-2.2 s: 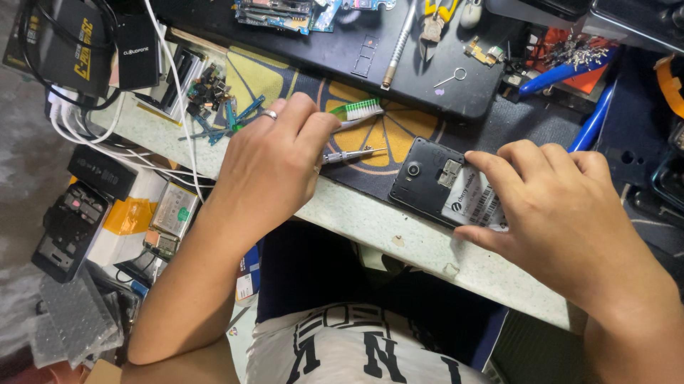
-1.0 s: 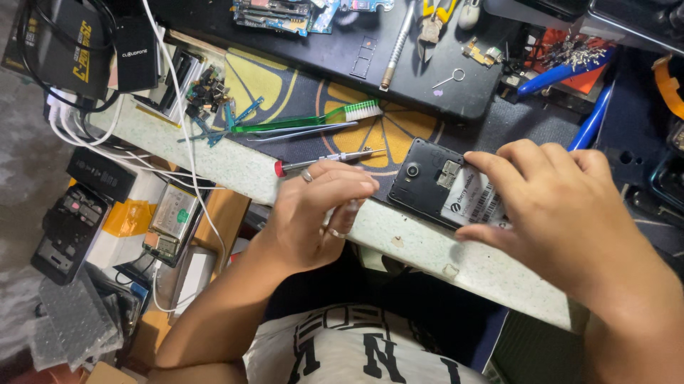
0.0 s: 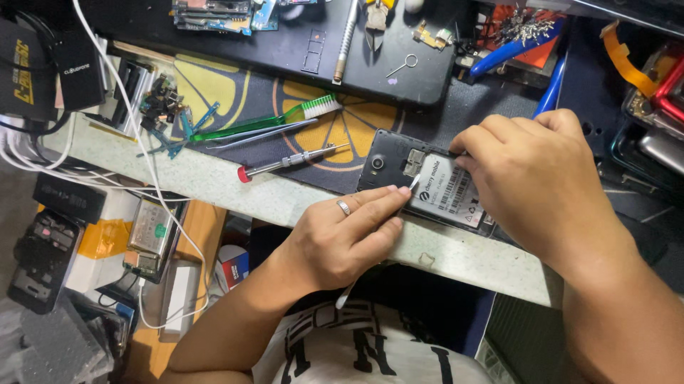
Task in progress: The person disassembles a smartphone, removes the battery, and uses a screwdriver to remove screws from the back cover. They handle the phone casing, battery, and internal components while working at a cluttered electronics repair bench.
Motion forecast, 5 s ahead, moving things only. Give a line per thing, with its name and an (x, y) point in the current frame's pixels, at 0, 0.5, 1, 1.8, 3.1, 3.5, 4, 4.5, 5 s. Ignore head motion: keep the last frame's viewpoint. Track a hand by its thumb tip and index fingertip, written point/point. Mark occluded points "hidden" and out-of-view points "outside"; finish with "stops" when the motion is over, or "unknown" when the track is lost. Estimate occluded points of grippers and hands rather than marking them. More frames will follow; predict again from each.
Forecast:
thin metal pry tool: (377, 241) (408, 222) (406, 221) (415, 222) (405, 220) (419, 218) (418, 220) (406, 200) (390, 216)
left hand: (395, 228)/(393, 217) (422, 212)/(416, 207) (420, 206)/(409, 210) (430, 226)/(418, 218) (420, 223)/(412, 214) (439, 214)/(428, 204) (436, 212)/(427, 207) (415, 201)/(422, 187) (410, 201)/(397, 200)

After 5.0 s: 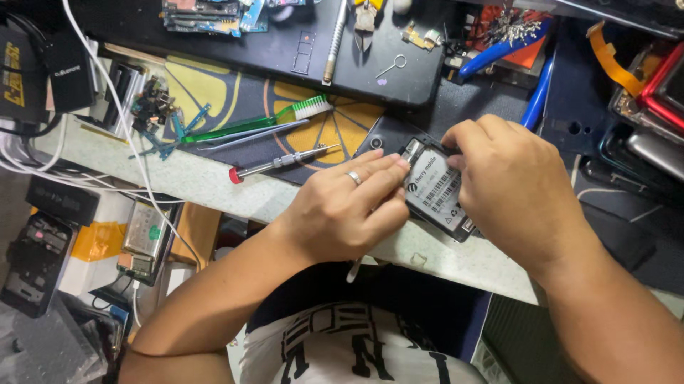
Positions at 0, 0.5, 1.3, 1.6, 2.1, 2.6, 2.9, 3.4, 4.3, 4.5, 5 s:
black smartphone with open back and white label: (425, 178) (421, 177) (414, 181) (413, 180) (414, 183) (414, 187) (410, 200) (408, 201) (444, 186) (444, 185) (413, 184)
thin metal pry tool: (383, 214) (417, 209) (377, 219) (386, 212) (403, 216) (393, 228) (388, 235) (387, 237) (283, 264) (285, 262) (386, 227)
left hand: (402, 200)/(390, 199) (435, 202)/(419, 192) (392, 198)/(383, 197) (400, 195)/(394, 191) (420, 208)/(405, 196) (414, 227)/(399, 217) (403, 224)/(387, 229) (402, 229)/(389, 227) (318, 225)/(284, 236) (323, 226)/(290, 238) (399, 220)/(393, 213)
right hand: (454, 156)/(452, 147) (452, 156)/(453, 147) (435, 160)/(443, 151) (436, 159)/(445, 152) (439, 163)/(447, 152) (434, 181)/(446, 165) (425, 201)/(434, 184) (423, 198)/(431, 184) (459, 160)/(452, 153) (460, 160)/(452, 153) (424, 154)/(427, 147)

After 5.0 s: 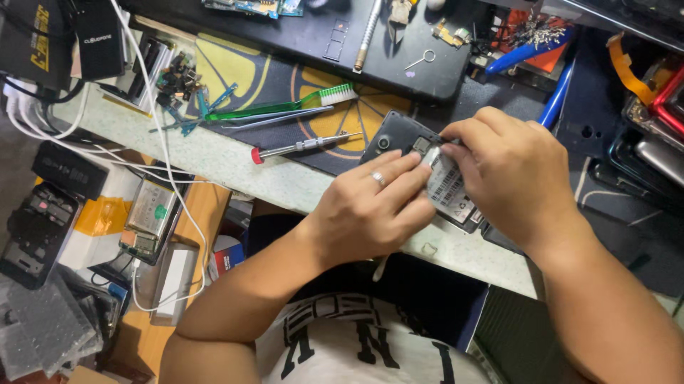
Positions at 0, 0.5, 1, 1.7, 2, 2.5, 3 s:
black smartphone with open back and white label: (433, 174) (431, 176) (430, 156) (435, 152) (440, 138) stops
thin metal pry tool: (407, 212) (419, 211) (421, 200) (399, 221) (384, 209) (335, 69) (392, 48)
left hand: (420, 206)/(415, 200) (440, 206)/(421, 199) (437, 192)/(415, 194) (425, 223)/(403, 215) (407, 215)/(392, 184) (398, 109)/(350, 41) (417, 90)/outside
right hand: (446, 146)/(450, 139) (446, 150)/(449, 140) (465, 145)/(466, 130) (480, 137)/(471, 123) (489, 129)/(476, 127) (494, 130)/(471, 130) (493, 134)/(472, 136)

